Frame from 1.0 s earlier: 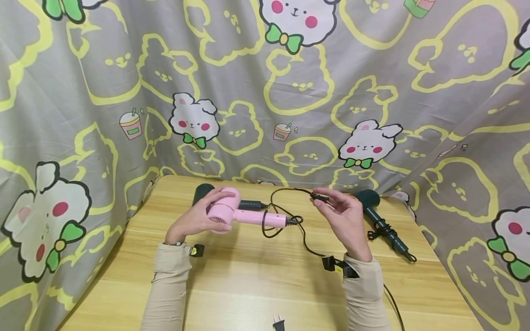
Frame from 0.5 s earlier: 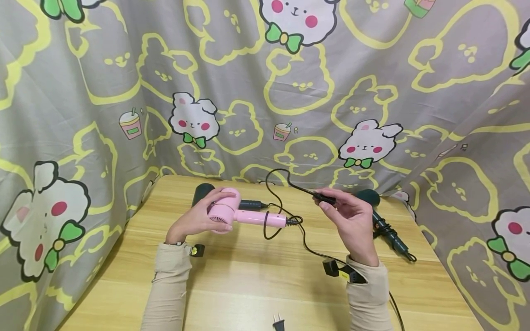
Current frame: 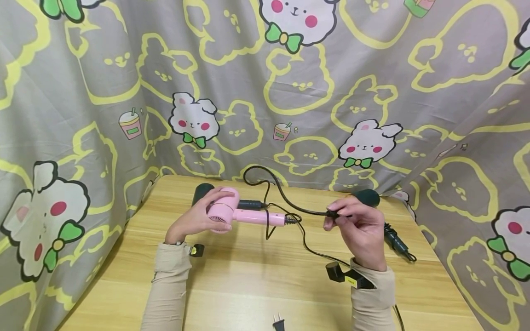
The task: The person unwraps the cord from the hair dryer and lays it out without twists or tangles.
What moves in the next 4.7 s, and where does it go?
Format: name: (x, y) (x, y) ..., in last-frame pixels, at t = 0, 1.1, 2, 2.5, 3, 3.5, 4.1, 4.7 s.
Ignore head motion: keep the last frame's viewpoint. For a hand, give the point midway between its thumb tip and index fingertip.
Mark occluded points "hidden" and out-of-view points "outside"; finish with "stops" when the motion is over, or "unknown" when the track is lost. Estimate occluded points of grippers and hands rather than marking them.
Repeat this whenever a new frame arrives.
pink hair dryer: (234, 212) (230, 212) (228, 210) (229, 208) (234, 212) (245, 222) (239, 216) (220, 207)
left hand: (232, 213) (229, 211) (225, 209) (224, 208) (230, 211) (243, 220) (237, 214) (218, 205)
right hand: (340, 217) (358, 234) (326, 222) (310, 220) (302, 207) (315, 198) (308, 217) (329, 245)

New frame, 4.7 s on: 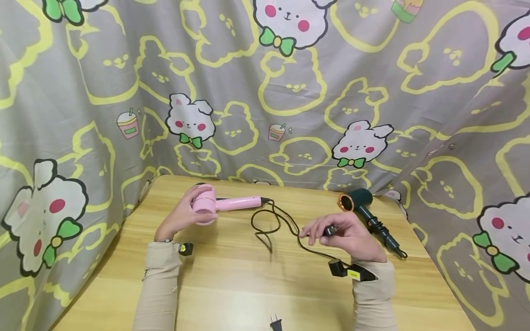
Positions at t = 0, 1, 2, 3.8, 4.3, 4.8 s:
pink hair dryer: (215, 205) (201, 216) (198, 235) (205, 235) stops
left hand: (213, 203) (197, 215) (196, 234) (204, 237) stops
right hand: (320, 239) (401, 245) (408, 313) (415, 324) (412, 316) (412, 294)

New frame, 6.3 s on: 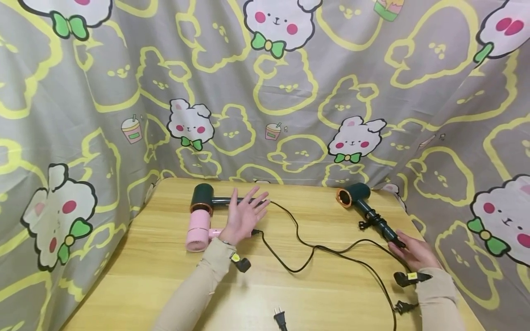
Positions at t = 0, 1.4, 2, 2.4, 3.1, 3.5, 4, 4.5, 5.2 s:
dark green hair dryer: (362, 204) (360, 202) (340, 213) (329, 215) (317, 216) (312, 207) (296, 200) (275, 195) (261, 193)
left hand: (248, 187) (281, 187) (287, 194) (294, 195) (292, 198) (285, 195) (267, 189) (245, 189) (232, 190)
right hand: (396, 229) (395, 223) (383, 233) (372, 231) (361, 227) (358, 217) (341, 207) (320, 199) (306, 197)

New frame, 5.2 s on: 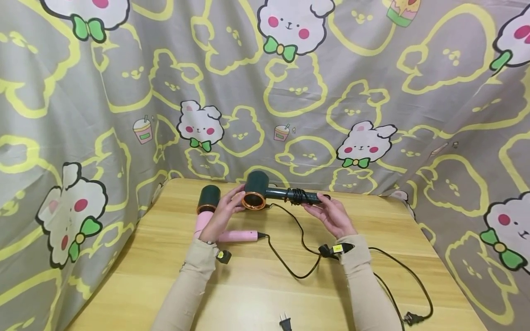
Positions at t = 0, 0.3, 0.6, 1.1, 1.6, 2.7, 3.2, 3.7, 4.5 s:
dark green hair dryer: (272, 192) (268, 196) (264, 198) (257, 202) (255, 205) (254, 207) (253, 208) (256, 214) (257, 216)
left hand: (243, 189) (244, 193) (246, 197) (245, 199) (246, 202) (247, 207) (244, 207) (248, 211) (250, 213)
right hand: (316, 196) (313, 199) (310, 201) (305, 204) (302, 205) (303, 204) (298, 208) (285, 224) (300, 214)

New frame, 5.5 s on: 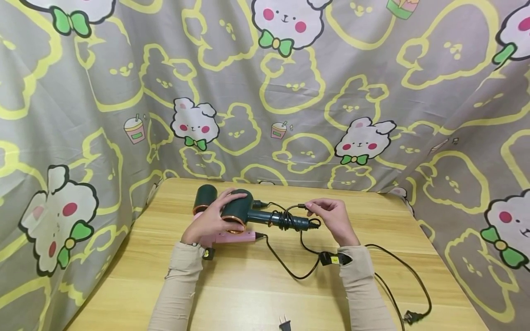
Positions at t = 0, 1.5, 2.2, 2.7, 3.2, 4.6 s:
dark green hair dryer: (253, 215) (247, 208) stops
right hand: (307, 205) (297, 230) (298, 238) (299, 233) (302, 227) (313, 198)

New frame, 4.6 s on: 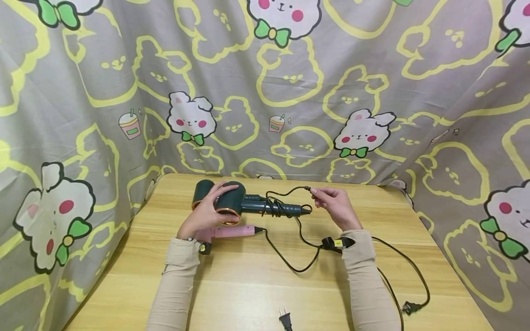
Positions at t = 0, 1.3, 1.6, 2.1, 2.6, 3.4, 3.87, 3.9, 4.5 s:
right hand: (311, 192) (309, 214) (306, 224) (306, 232) (306, 232) (313, 207) (314, 195) (314, 194) (311, 188)

